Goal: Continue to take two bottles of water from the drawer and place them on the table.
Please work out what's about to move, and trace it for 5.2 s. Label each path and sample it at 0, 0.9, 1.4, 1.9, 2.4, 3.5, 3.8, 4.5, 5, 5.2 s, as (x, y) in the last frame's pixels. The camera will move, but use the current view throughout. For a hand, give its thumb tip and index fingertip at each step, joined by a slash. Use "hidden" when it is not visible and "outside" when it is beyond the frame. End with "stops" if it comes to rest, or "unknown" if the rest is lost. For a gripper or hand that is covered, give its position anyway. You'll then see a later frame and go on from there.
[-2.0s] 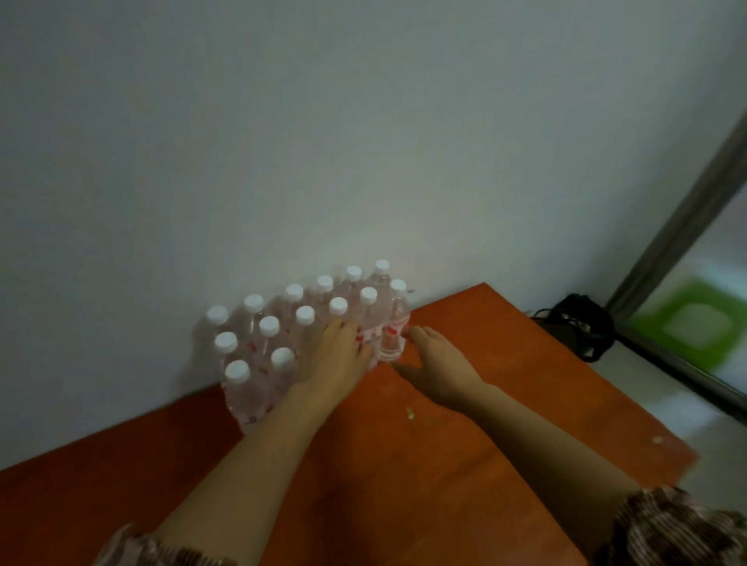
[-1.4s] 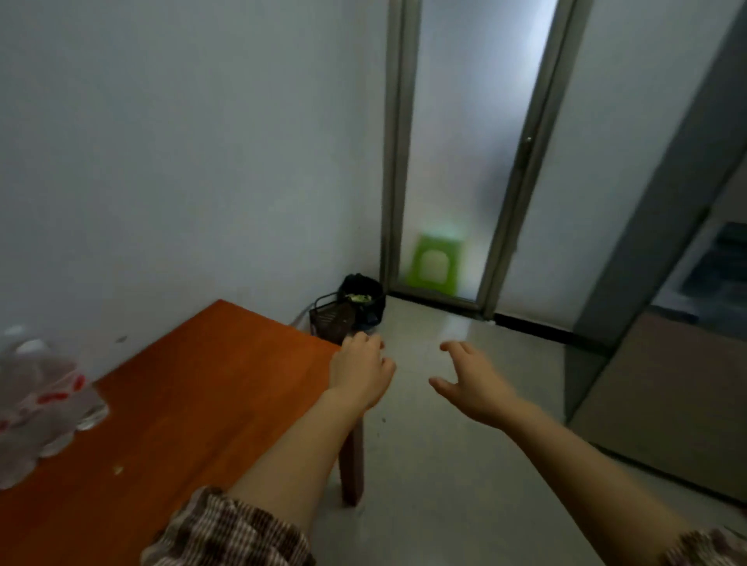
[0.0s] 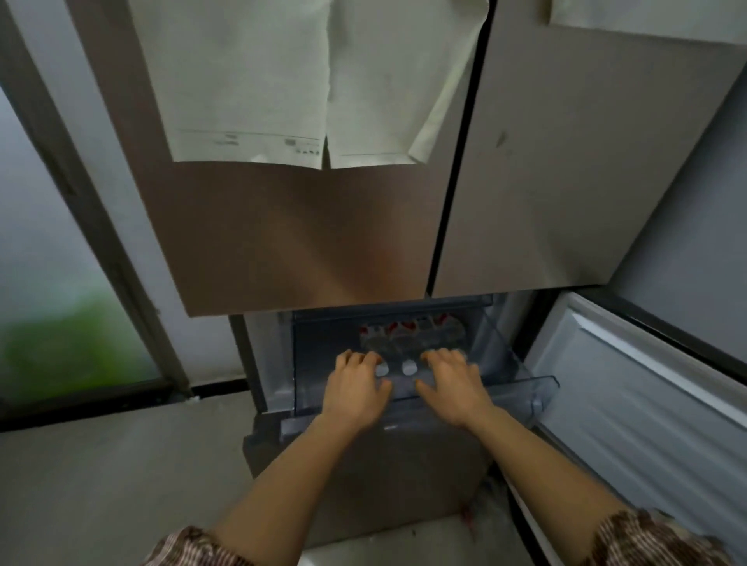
clear water bottle with white cap and red label: (375, 344) (375, 351) (370, 331) (355, 353) outside hidden hidden hidden hidden hidden
clear water bottle with white cap and red label: (403, 344) (403, 351) (411, 328) (423, 354) outside hidden hidden hidden hidden hidden
left hand: (386, 379)/(376, 361) (388, 360)/(387, 364) (359, 325)/(362, 340) (338, 349)/(342, 381) outside unknown
right hand: (415, 376)/(422, 355) (402, 362)/(408, 363) (418, 335)/(419, 345) (454, 339)/(457, 355) (252, 538)/(322, 530) unknown

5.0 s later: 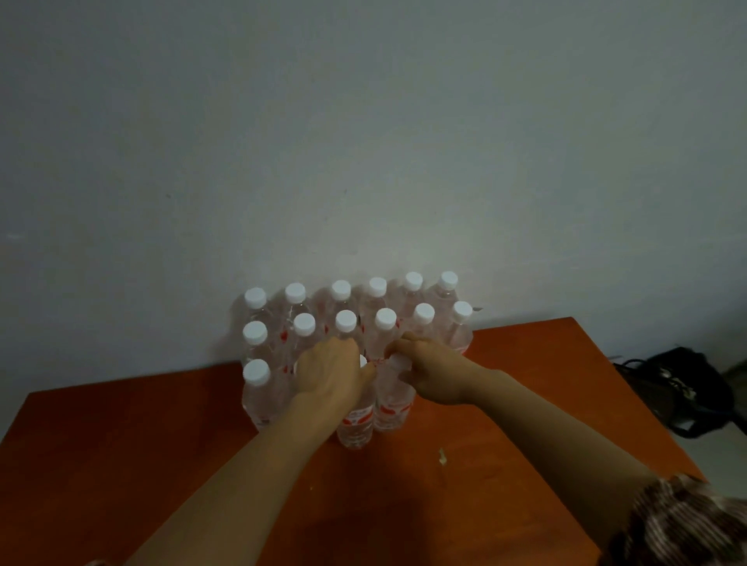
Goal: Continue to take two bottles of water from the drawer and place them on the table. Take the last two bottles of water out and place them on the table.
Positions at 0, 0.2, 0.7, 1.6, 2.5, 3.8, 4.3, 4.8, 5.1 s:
clear water bottle with white cap and red label: (357, 411) (357, 408) (357, 399) (344, 393) stops
clear water bottle with white cap and red label: (394, 394) (393, 393) (393, 392) (371, 375) stops
left hand: (370, 353)/(351, 363) (371, 350)/(351, 363) (370, 351)/(352, 365) (588, 427)/(587, 389) unknown
right hand: (399, 369)/(383, 348) (399, 366)/(388, 345) (402, 365)/(389, 345) (627, 473)/(639, 433) unknown

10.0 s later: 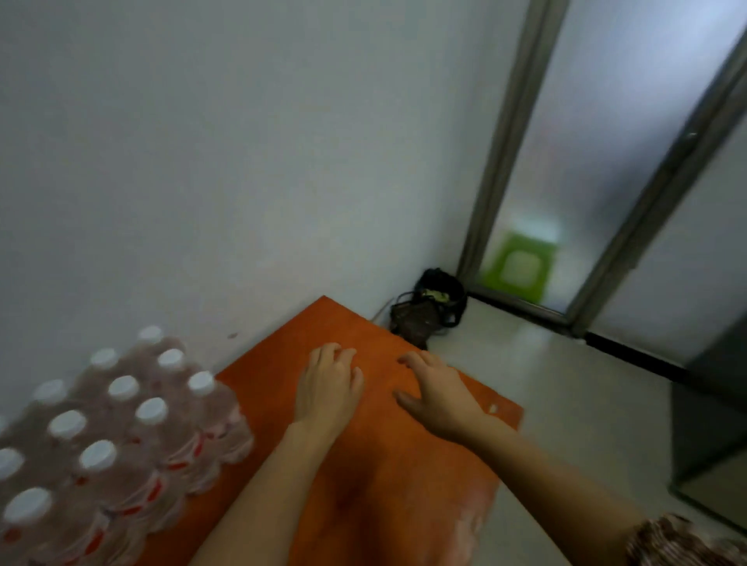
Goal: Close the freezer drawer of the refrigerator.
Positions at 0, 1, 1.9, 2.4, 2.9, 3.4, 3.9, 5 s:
left hand: (358, 363)/(353, 341) outside outside outside outside outside outside outside
right hand: (392, 386)/(397, 355) outside outside outside outside unknown

